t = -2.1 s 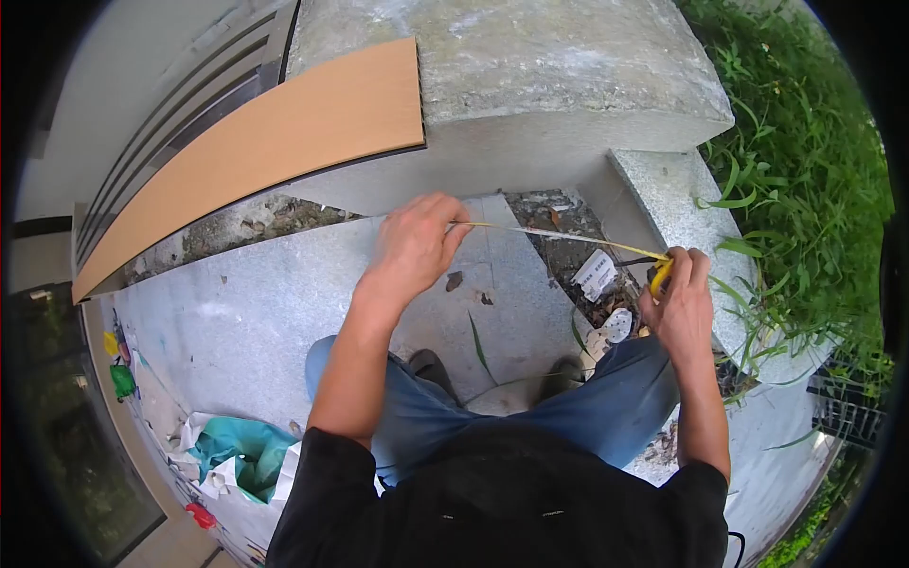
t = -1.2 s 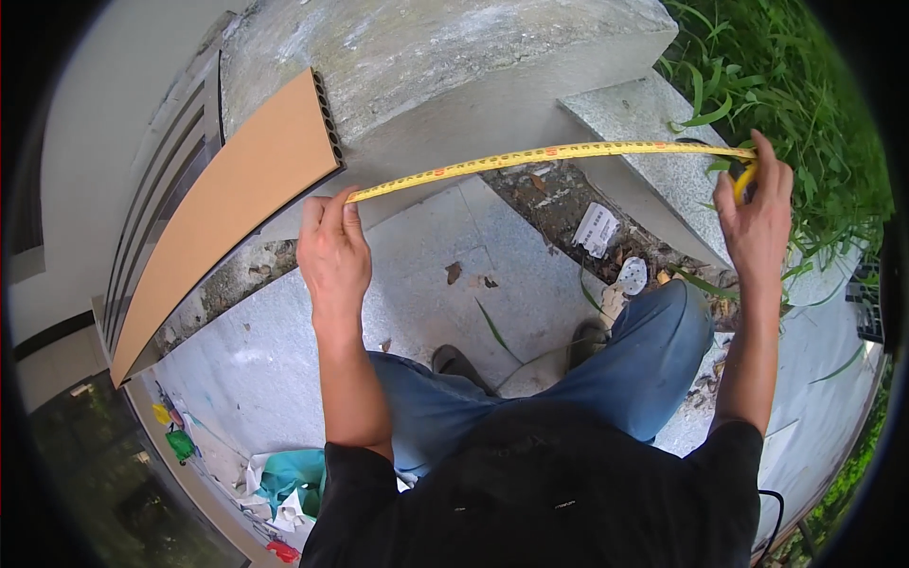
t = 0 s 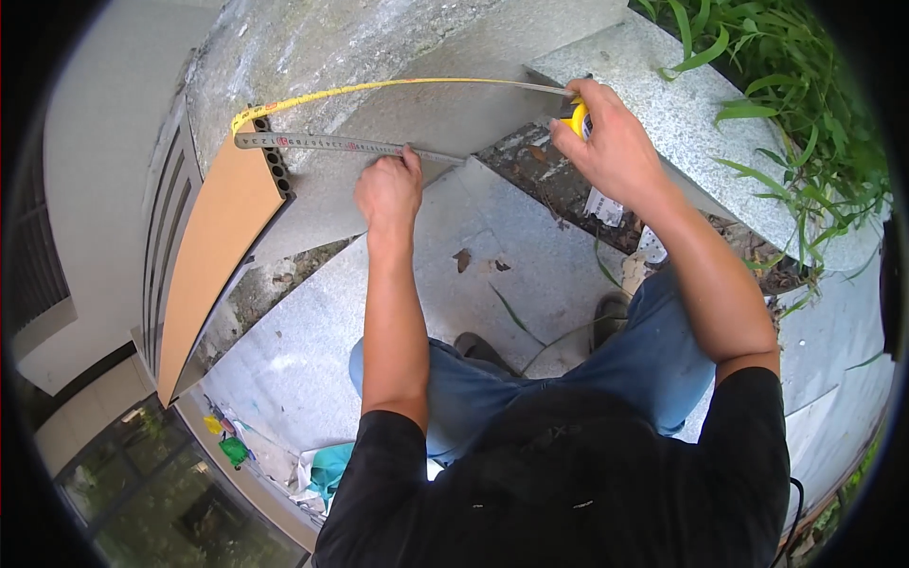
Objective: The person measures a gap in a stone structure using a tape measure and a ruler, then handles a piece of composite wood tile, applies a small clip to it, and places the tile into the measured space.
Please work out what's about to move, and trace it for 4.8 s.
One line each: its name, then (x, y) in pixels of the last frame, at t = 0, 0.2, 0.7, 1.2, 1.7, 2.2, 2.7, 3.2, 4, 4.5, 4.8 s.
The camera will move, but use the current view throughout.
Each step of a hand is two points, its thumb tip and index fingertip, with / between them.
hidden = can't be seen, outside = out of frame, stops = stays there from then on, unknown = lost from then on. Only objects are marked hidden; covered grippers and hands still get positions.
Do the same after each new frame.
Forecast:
yellow tape measure: (579, 118) (574, 117) (571, 124) (574, 132) (573, 131) (570, 132) (569, 136) (572, 137) (595, 102) (412, 1) outside
right hand: (556, 124)/(574, 88) (554, 122)/(572, 86) (550, 128)/(567, 90) (555, 137)/(570, 95) (555, 138)/(571, 97) (553, 139)/(569, 98) (550, 142)/(565, 99) (550, 142)/(566, 102) (572, 127)/(564, 58) (422, 25)/outside outside

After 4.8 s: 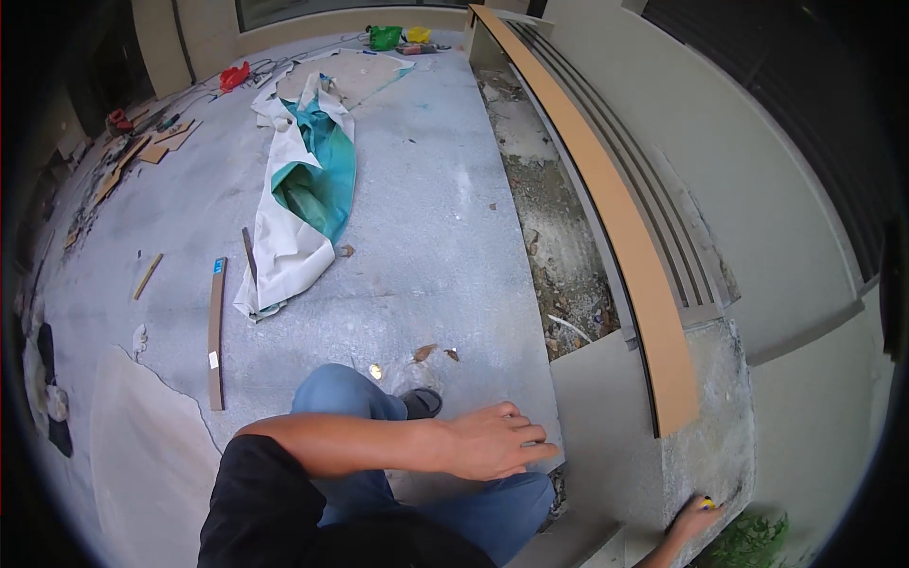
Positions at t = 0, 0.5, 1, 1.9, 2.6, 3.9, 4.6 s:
left hand: (521, 469)/(553, 449) (469, 487)/(484, 473) (470, 469)/(480, 453) (477, 466)/(491, 448) (470, 473)/(495, 455) (468, 463)/(498, 445) (473, 469)/(497, 449)

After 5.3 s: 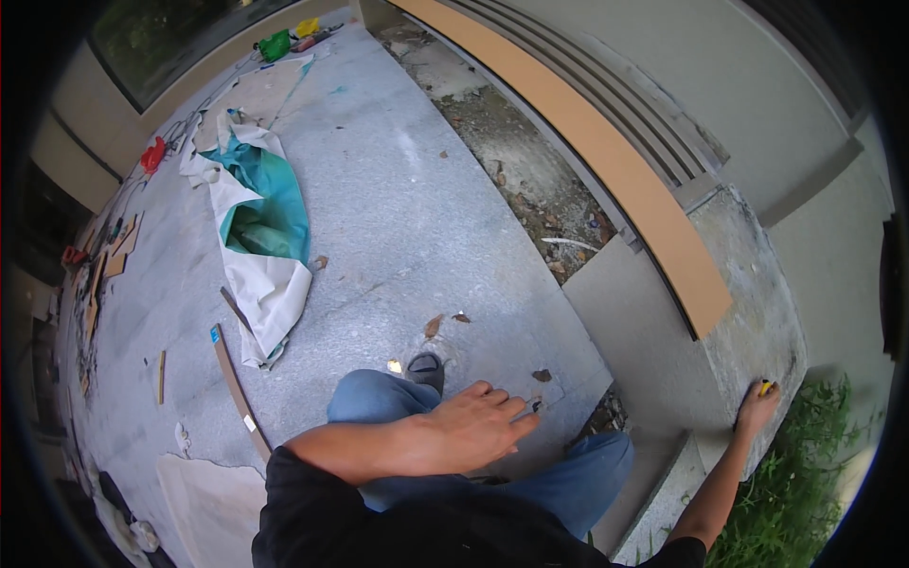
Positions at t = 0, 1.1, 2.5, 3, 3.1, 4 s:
left hand: (510, 449)/(531, 419) (506, 453)/(527, 423) (582, 407)/(583, 403) (470, 339)/(473, 339) (443, 363)/(449, 363) (222, 211)/(232, 218)
right hand: (762, 382)/(777, 383) (762, 383)/(777, 384) (762, 389)/(777, 389) (765, 380)/(780, 389) (767, 360)/(783, 367) (468, 77)/(483, 89)

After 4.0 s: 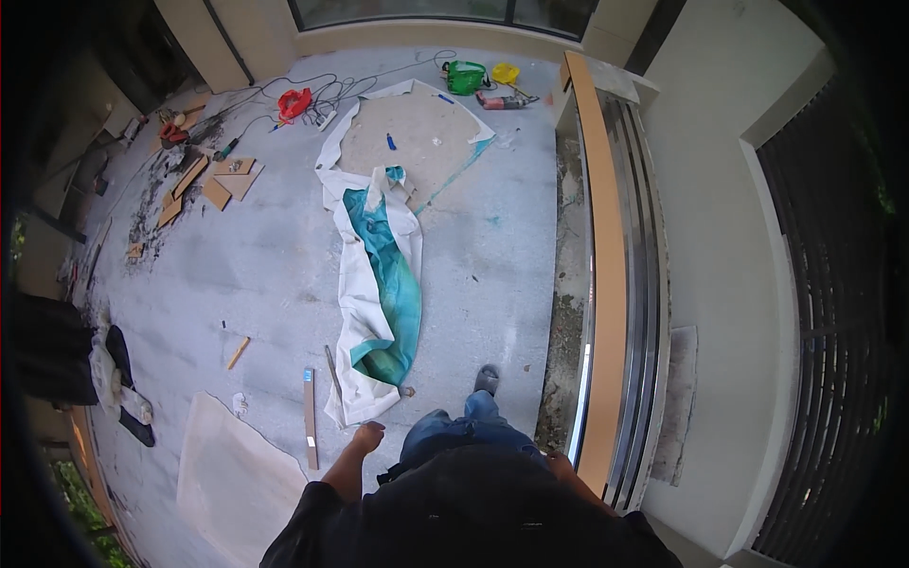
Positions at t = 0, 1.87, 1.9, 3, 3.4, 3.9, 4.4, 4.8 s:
left hand: (385, 431)/(387, 428) (451, 38)/(452, 40) (457, 39)/(458, 41) (539, 68)/(539, 70) (562, 88)/(561, 91) (581, 90)/(576, 93) stops
right hand: (543, 452)/(547, 452) (584, 86)/(587, 90) (585, 86)/(588, 89) (594, 89)/(606, 84) (582, 75)/(589, 77) (578, 74)/(586, 76) (581, 75)/(587, 75) (580, 64)/(584, 65)

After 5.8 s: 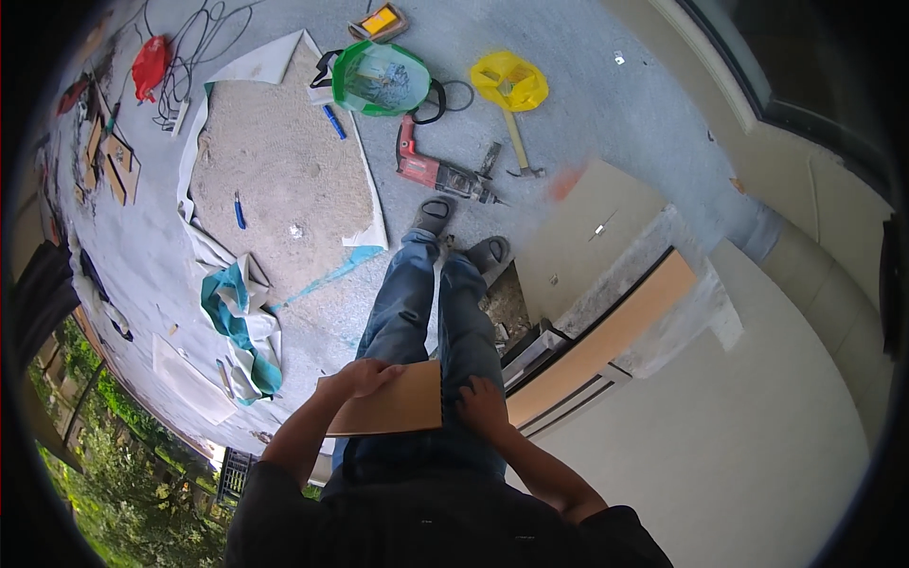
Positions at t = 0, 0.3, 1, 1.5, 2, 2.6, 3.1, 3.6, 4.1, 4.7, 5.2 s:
short composite wood tile: (391, 400) (385, 393) (376, 375) (362, 366) (332, 349) (316, 364) (306, 374) (319, 358) stops
left hand: (399, 363)/(388, 373) (410, 364)/(395, 370) (389, 340)/(380, 350) (374, 327)/(360, 332) (337, 310)/(327, 319) (314, 322)/(317, 331) (302, 330)/(307, 337) (309, 321)/(311, 328) stops
right hand: (458, 403)/(464, 391) (466, 391)/(472, 391) (453, 386)/(460, 386) (468, 400)/(469, 399) (503, 415)/(505, 411) (531, 404)/(533, 399) (535, 403)/(537, 398) (538, 398)/(540, 393) stops

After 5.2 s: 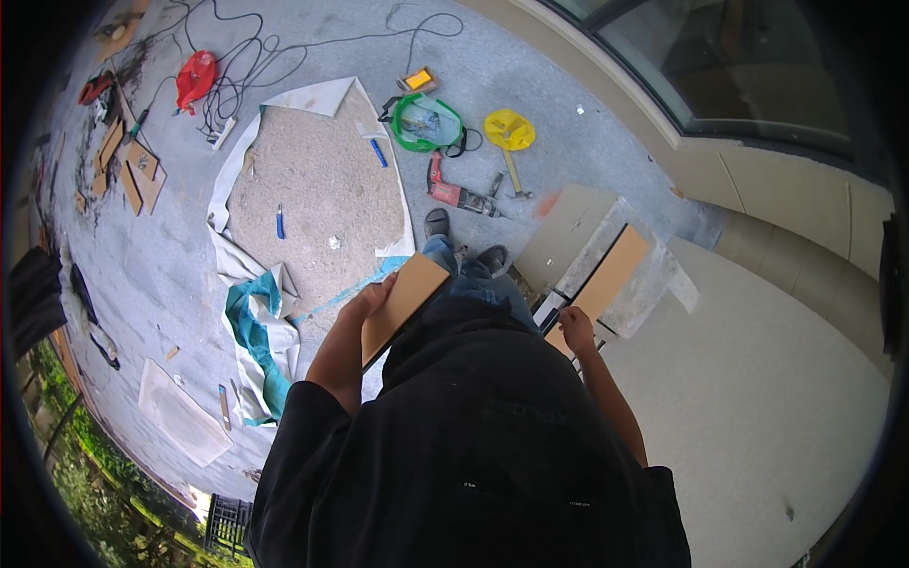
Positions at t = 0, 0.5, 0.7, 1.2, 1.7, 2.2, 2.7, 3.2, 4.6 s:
short composite wood tile: (402, 302) (404, 302) (403, 302) (402, 301) (402, 291) (407, 278) (515, 172) (637, 114) (452, 66)
left hand: (394, 271)/(386, 290) (397, 272)/(387, 291) (396, 272)/(385, 292) (398, 270)/(386, 290) (396, 254)/(384, 274) (401, 236)/(400, 259) (531, 124)/(509, 147) (668, 105)/(639, 101) (601, 104)/(599, 96)
right hand: (561, 312)/(561, 313) (561, 313)/(561, 314) (561, 313)/(561, 314) (562, 312)/(562, 313) (556, 308)/(555, 312) (574, 273)/(573, 274) (614, 255)/(611, 260) (637, 122)/(626, 126) (446, 63)/(443, 64)

